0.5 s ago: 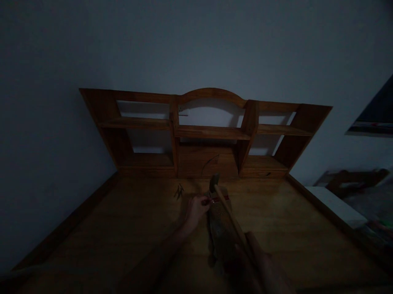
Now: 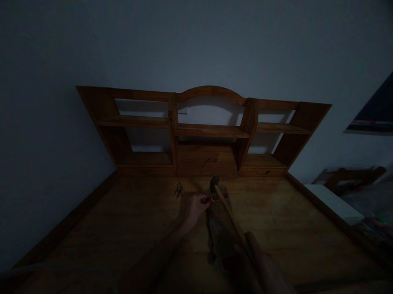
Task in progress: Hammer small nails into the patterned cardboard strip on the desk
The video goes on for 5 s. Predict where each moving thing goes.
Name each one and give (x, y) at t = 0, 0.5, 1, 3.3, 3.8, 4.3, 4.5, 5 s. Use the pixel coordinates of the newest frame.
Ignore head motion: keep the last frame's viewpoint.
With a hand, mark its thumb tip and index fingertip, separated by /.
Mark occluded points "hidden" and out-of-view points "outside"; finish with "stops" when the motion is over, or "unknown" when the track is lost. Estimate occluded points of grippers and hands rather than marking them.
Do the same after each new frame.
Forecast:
wooden-handled hammer: (232, 216) (230, 219) (232, 218) (263, 216) (260, 215) (260, 215) (257, 211) (246, 211)
left hand: (211, 200)/(211, 203) (211, 201)/(211, 203) (211, 201)/(212, 203) (211, 192)/(211, 192) (213, 192)/(214, 193) stops
right hand: (245, 249)/(240, 237) (244, 249)/(238, 241) (246, 247)/(241, 236) (266, 233)/(263, 229) (261, 232)/(260, 229) (261, 233)/(260, 229) (262, 233)/(261, 229) (251, 237)/(253, 227)

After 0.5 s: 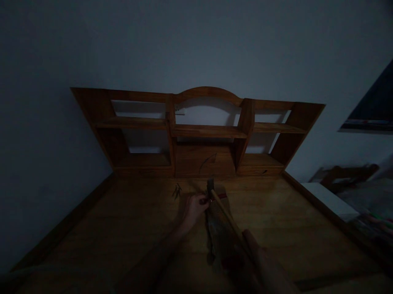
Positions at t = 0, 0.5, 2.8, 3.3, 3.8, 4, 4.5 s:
wooden-handled hammer: (228, 219) (230, 218) (261, 216) (258, 214) (258, 214) (255, 211) (244, 210)
left hand: (210, 202)/(210, 204) (209, 202)/(211, 204) (209, 193)/(209, 192) (211, 193)/(213, 193) stops
right hand: (243, 249)/(236, 240) (245, 247)/(239, 236) (263, 233)/(261, 229) (259, 231)/(259, 229) (259, 232)/(258, 228) (260, 232)/(259, 229) (249, 236)/(251, 227)

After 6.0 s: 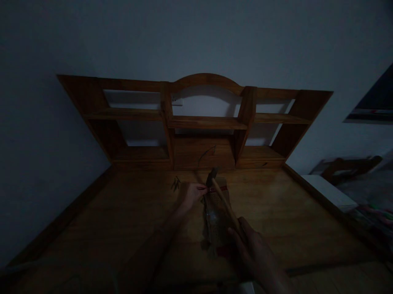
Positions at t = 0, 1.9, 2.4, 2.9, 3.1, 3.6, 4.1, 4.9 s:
wooden-handled hammer: (228, 206) (259, 207) (259, 207) (257, 205) (256, 205) (238, 207) (231, 214) (232, 211)
small metal nail: hidden (203, 184) (211, 193) stops
left hand: (209, 190)/(209, 191) (203, 184)/(202, 183) (211, 194)/(211, 194) (211, 195)/(212, 195) (211, 196)/(212, 196) (212, 197)/(212, 196) stops
right hand: (234, 229)/(233, 221) (263, 230)/(263, 221) (262, 227)/(259, 221) (261, 226)/(259, 220) (260, 227)/(258, 221) (253, 245)/(246, 233) (246, 248)/(242, 233) (247, 254)/(241, 242)

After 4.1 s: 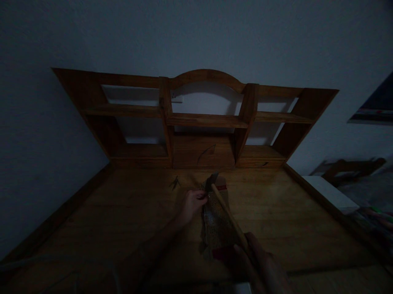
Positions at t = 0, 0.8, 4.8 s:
left hand: (208, 197)/(209, 198) (208, 196)/(209, 198) (199, 187)/(195, 185)
right hand: (243, 249)/(240, 234) (244, 255)/(238, 243) unknown

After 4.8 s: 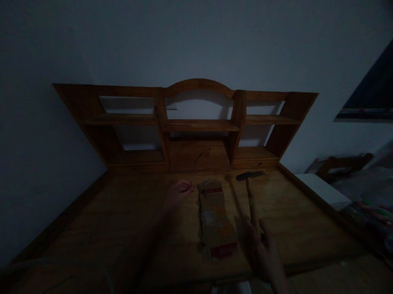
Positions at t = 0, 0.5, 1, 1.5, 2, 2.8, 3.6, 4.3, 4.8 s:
wooden-handled hammer: hidden hidden (251, 207) (241, 209) (224, 224) hidden (221, 216) (218, 209) (214, 199)
small metal nail: (193, 188) (205, 199) (207, 201) (206, 201) (205, 204) (205, 204) (205, 204) (205, 204) hidden
left hand: (194, 189)/(191, 188) (206, 200)/(205, 198) (207, 202)/(206, 201) (206, 202)/(206, 201) (206, 203)/(207, 201) (206, 203)/(206, 203) (205, 204)/(205, 204) (205, 204)/(205, 203) (202, 199)/(202, 197)

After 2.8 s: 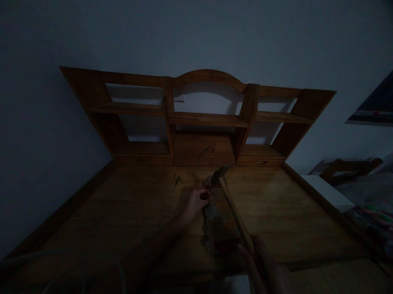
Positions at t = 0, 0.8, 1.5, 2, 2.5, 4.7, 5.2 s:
wooden-handled hammer: hidden (229, 211) (225, 204) (223, 194) (231, 192) (258, 207) (256, 207)
left hand: (211, 198)/(211, 197) (210, 198)/(210, 198) (210, 199)/(210, 198) (207, 194)/(207, 192) (210, 184)/(210, 184) unknown

